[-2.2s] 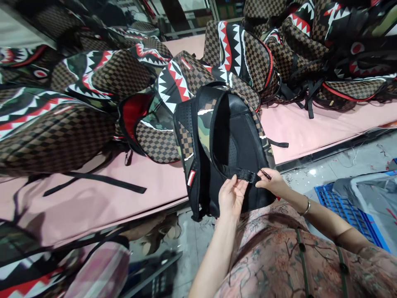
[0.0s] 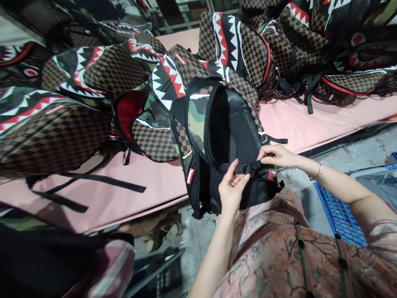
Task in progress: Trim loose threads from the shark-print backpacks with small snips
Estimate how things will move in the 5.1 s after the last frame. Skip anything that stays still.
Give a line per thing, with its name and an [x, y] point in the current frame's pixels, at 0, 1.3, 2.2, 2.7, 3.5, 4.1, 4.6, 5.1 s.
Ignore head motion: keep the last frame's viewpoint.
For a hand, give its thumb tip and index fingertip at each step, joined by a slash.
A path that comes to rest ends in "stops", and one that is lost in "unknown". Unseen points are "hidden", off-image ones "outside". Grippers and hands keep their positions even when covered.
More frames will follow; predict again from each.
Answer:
small thread snips: [263, 161] [251, 177] [211, 194] [218, 190] [234, 176] [232, 183] [231, 186] [255, 173]
checkered shark-print backpack: [223, 147] [215, 156] [204, 162] [206, 160] [208, 160] [210, 160] [211, 159] [217, 155]
left hand: [249, 177]/[237, 161] [157, 211]/[169, 203] [200, 205]/[209, 208] [200, 204]/[208, 206] [209, 200]/[215, 192] [212, 200]/[219, 192] [216, 199]/[221, 193] [199, 218]/[206, 211]
right hand: [259, 163]/[260, 163] [242, 189]/[252, 189] [216, 193]/[216, 194] [221, 191]/[221, 188] [232, 178]/[229, 174] [235, 183]/[234, 183] [235, 184]/[235, 184] [253, 171]/[252, 166]

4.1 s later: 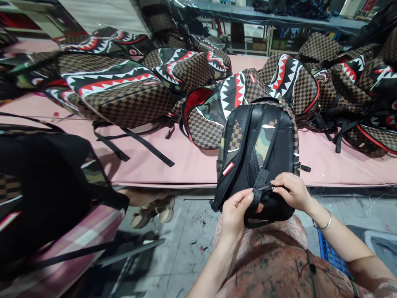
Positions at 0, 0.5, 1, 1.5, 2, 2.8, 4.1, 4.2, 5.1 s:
small thread snips: [270, 187] [268, 189] [289, 186] [239, 197] [242, 196] [237, 210] [229, 203] [229, 206] [243, 206]
left hand: [255, 194]/[257, 191] [256, 195]/[257, 192] [226, 209]/[232, 204] [198, 215]/[202, 208] outside [230, 218]/[233, 228] [211, 220]/[212, 212] [213, 220]/[212, 213] [210, 221]/[213, 219]
right hand: [273, 188]/[271, 188] [272, 189]/[271, 189] [289, 183]/[288, 179] [235, 203]/[234, 196] [241, 200]/[238, 195] [239, 212]/[237, 212] [231, 205]/[230, 202] [230, 211]/[229, 203] [244, 209]/[243, 203]

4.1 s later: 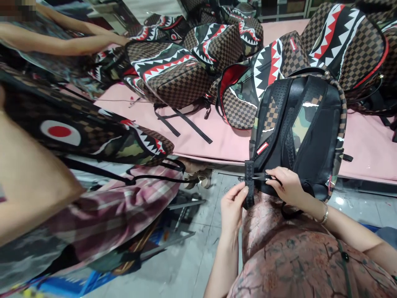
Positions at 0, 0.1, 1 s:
small thread snips: [264, 177] [263, 180] [274, 183]
right hand: [267, 180]/[264, 177] [265, 185]/[263, 178] [275, 186]/[274, 180]

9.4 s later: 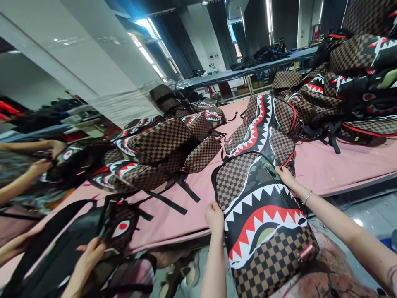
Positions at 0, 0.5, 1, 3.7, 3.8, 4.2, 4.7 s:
small thread snips: [280, 167] [271, 159] [265, 159] hidden [312, 222] [305, 219] [305, 214]
checkered shark-print backpack: [262, 222] [263, 216] [263, 216] [248, 201] stops
left hand: [216, 202]/[219, 202] [255, 163]/[257, 162] [253, 162]/[256, 163] [278, 208]/[281, 201] [290, 207]/[293, 202] [294, 206]/[293, 210] [282, 191]/[282, 194]
right hand: [275, 167]/[276, 172] [270, 161]/[270, 160] [266, 163]/[267, 161] unknown

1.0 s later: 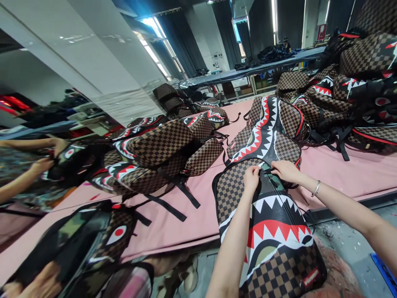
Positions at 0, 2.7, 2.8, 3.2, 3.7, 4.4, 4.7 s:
small thread snips: [270, 167] hidden [323, 241] [316, 239] [315, 232] [314, 262] [307, 260]
checkered shark-print backpack: [268, 230] [252, 216] [252, 216] [251, 217] [253, 217] [252, 220] [252, 221]
left hand: [258, 169]/[261, 170] [286, 226]/[289, 217] [299, 224]/[302, 218] [302, 222]/[301, 226] [290, 205]/[289, 207] [290, 250]/[293, 248] [290, 250]/[296, 250]

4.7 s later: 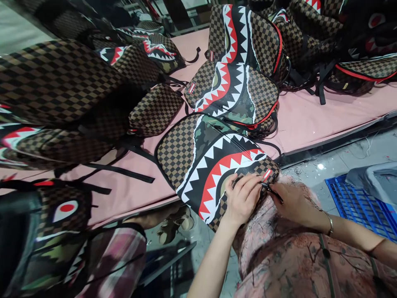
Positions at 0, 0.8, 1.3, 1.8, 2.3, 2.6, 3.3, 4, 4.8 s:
small thread snips: [274, 193] [281, 160] [277, 162] [275, 163] [277, 162] [273, 167] [267, 177] [277, 157] [276, 155]
checkered shark-print backpack: [214, 169] [218, 170] [216, 168] [216, 170] [215, 172] [214, 172] [209, 179] stops
left hand: [258, 188]/[263, 187] [261, 214]/[267, 205] [259, 211]/[265, 204] [257, 208]/[261, 200] [255, 206]/[259, 200] stops
right hand: [272, 194]/[268, 192] [281, 165]/[277, 162] [280, 164]/[277, 162] [278, 163]/[277, 163] [279, 163]/[278, 162] [275, 168]/[273, 166] [271, 179]/[267, 177] [276, 164]/[276, 160] [276, 161]/[276, 159]

